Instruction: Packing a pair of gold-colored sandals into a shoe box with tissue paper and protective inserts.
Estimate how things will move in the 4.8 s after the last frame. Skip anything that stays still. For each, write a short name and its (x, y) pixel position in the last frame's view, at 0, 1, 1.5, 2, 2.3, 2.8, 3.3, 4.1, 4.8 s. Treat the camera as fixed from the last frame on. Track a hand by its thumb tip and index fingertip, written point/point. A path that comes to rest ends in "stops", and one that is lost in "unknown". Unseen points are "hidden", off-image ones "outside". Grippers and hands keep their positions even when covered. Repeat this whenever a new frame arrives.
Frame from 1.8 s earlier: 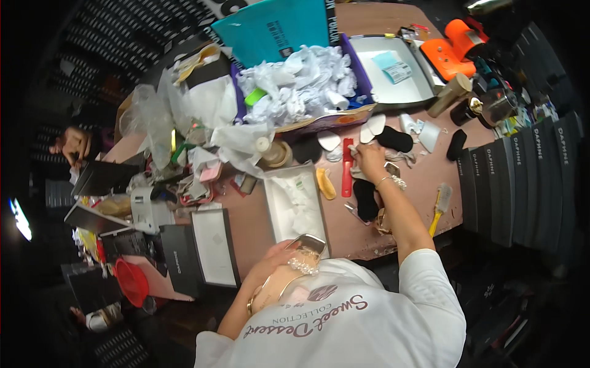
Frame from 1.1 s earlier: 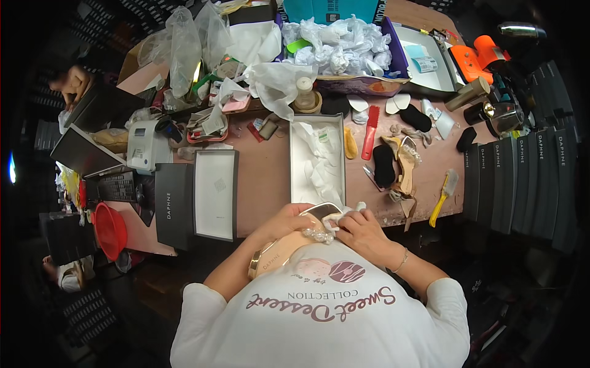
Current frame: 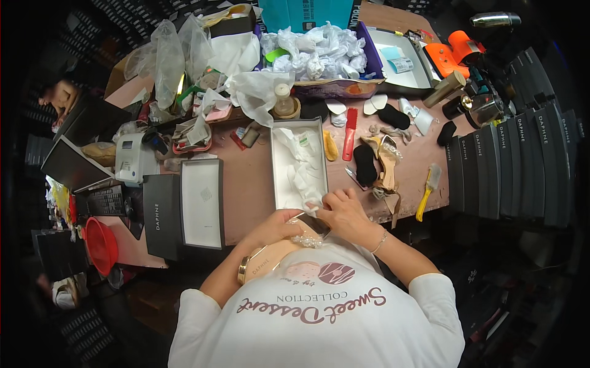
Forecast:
gold sandal with pearl strap: (282, 247) (281, 244) (281, 241) (273, 227) (259, 207) (270, 150) (287, 176) (290, 179) (290, 189)
white wiping cloth: (314, 208) (315, 210) (330, 214) (356, 108) stops
left hand: (302, 234)/(311, 220) (301, 231)/(309, 218) (300, 229)/(306, 216) (284, 208)/(289, 195) (259, 183)/(262, 173) (256, 131)/(244, 114) (286, 198)/(292, 181) (300, 210)/(301, 208) (287, 213)/(289, 211)
right hand: (328, 221)/(311, 212) (333, 221)/(316, 215) (331, 231)/(315, 227) (361, 124)/(352, 103) (325, 175)/(323, 163) (292, 213)/(297, 168) (376, 217)/(380, 217) (317, 199)/(311, 193) (321, 196)/(319, 195)

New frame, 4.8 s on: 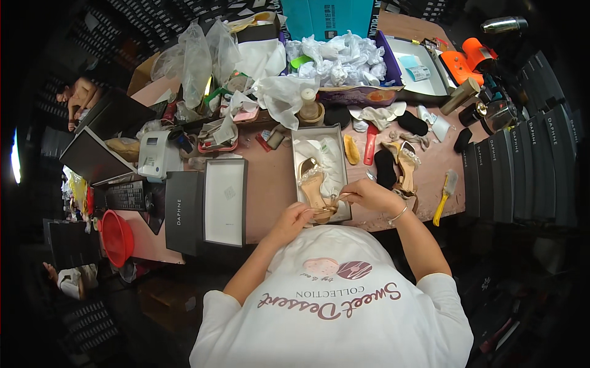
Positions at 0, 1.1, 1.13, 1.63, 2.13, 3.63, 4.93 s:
left hand: (310, 213)/(312, 211) (318, 207)/(315, 202) (322, 209)/(317, 202) (317, 211)/(316, 207) (313, 206)/(314, 200) (340, 213)/(335, 216) (308, 231)/(309, 224)
right hand: (344, 196)/(341, 196) (329, 217)/(329, 203) (333, 217)/(333, 202) (332, 213)/(332, 207) (330, 213)/(325, 202) (374, 252)/(378, 250) (419, 238)/(425, 239)

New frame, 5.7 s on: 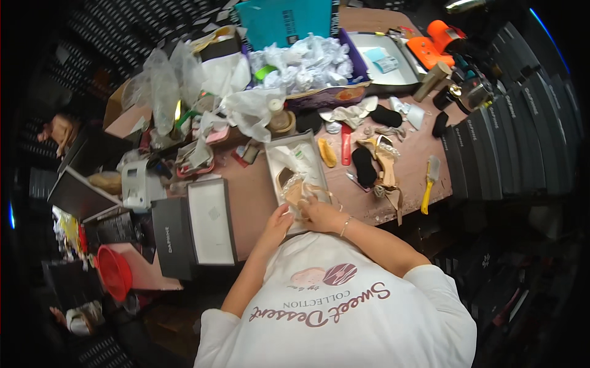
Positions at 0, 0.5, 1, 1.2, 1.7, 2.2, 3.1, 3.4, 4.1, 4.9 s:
gold sandal with pearl strap: (295, 190) (288, 192) (287, 195) (284, 192) hidden hidden (281, 186) stops
gold sandal with pearl strap: (385, 164) (385, 164) (385, 165) (383, 163) (276, 184) (297, 186) (307, 177) (302, 176) (292, 168) (292, 168)
small white sticker sheet: (211, 123) (211, 123) (211, 123) (211, 123) (211, 123) (211, 123) (205, 125) (197, 136) (270, 196) (292, 223)
left hand: (290, 215)/(290, 207) (297, 217)/(302, 206) (302, 217)/(304, 208) (316, 199)/(315, 189) (271, 169)/(287, 173) (298, 183)/(303, 183) (206, 138)/(195, 124) (198, 139)/(190, 128) (266, 206)/(266, 192) (287, 217)/(289, 208)
right hand: (302, 226)/(303, 212) (321, 223)/(314, 212) (387, 185)/(388, 181) (390, 198)/(389, 192) (317, 245)/(307, 207) (315, 231)/(307, 209) (320, 227)/(311, 203) (324, 223)/(311, 199) (279, 195)/(281, 198) (294, 213)/(298, 214)

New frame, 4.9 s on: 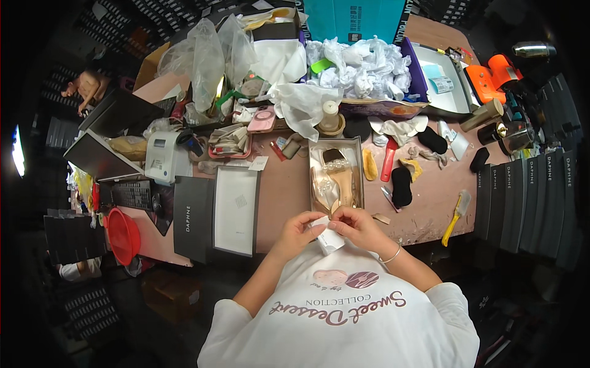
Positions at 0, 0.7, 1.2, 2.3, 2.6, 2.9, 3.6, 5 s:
gold sandal with pearl strap: (340, 179) (340, 179) (340, 179) (340, 179) (340, 179) (340, 179) (340, 179) (322, 222)
small white sticker sheet: (327, 236) (320, 241) (302, 218) (248, 88) (239, 106) (239, 106) (239, 106) hidden
left hand: (322, 227)/(326, 217) (320, 228)/(318, 224) (288, 203)/(292, 200) (259, 93)/(250, 81) (340, 188)/(340, 180) (337, 202)/(335, 195) (337, 211)/(337, 210) (327, 206)/(336, 199)
right hand: (331, 225)/(334, 226) (329, 228)/(327, 222) (350, 178)/(350, 177) (354, 181)/(353, 175) (353, 184)/(351, 182) (345, 198)/(344, 197) (343, 212)/(342, 205) (381, 205)/(377, 200)

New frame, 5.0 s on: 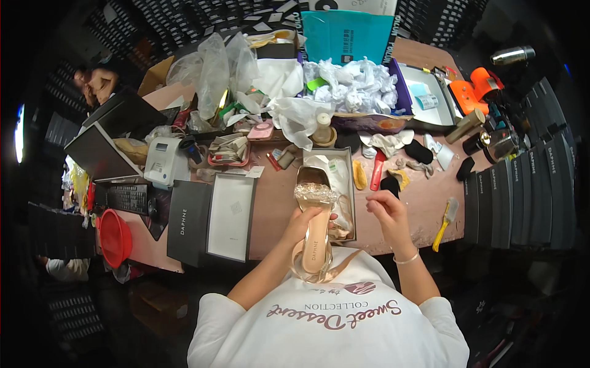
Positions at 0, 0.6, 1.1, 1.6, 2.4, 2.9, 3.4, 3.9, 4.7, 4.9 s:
gold sandal with pearl strap: (314, 223) (317, 232) (317, 219) (317, 216) (295, 203) (312, 223) (303, 234) (306, 227) (304, 220) (319, 212)
left hand: (319, 208)/(327, 202) (321, 220)/(324, 217) (320, 213)/(323, 213) (321, 209)/(324, 207) (293, 191)/(305, 190) (316, 215)/(330, 208) (307, 232)/(334, 214) (317, 210)/(333, 210) (305, 212)/(322, 211) (311, 235)/(295, 194)
right hand: (370, 204)/(366, 199) (342, 195)/(340, 191) (337, 191)/(335, 190) (327, 189)/(329, 180) (332, 236)/(332, 201) (349, 199)/(346, 188) (336, 212)/(332, 209) (352, 194)/(352, 193) (323, 239)/(315, 205) (334, 234)/(337, 187)

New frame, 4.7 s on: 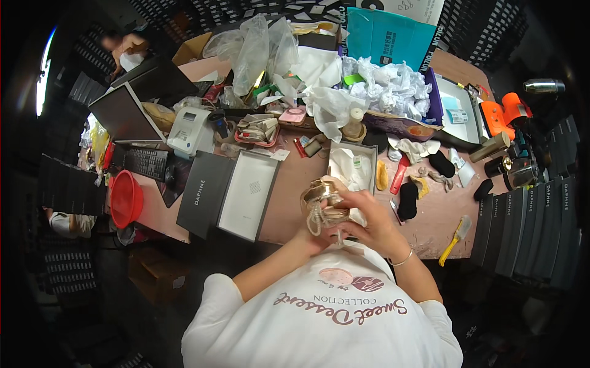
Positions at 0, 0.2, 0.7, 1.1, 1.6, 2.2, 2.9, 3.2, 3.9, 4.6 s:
gold sandal with pearl strap: (324, 208) (341, 202) (361, 223) (353, 213) (346, 208) (344, 211) (352, 189) (339, 194) (341, 194) (353, 186)
left hand: (325, 201)/(341, 204) (328, 224)/(319, 181) (355, 241)/(367, 203) (350, 233)/(359, 196) (347, 226)/(353, 191) (346, 234)/(351, 194) (352, 187)/(352, 162) (336, 171)/(334, 167) (286, 207)/(275, 193) (286, 222)/(278, 202)
right hand: (340, 230)/(339, 194) (351, 226)/(363, 180) (393, 232)/(393, 225) (375, 223)/(374, 219) (359, 215)/(357, 212) (351, 220)/(352, 211) (369, 194)/(372, 163) (339, 221)/(354, 185) (343, 211)/(353, 187) (357, 207)/(355, 200)

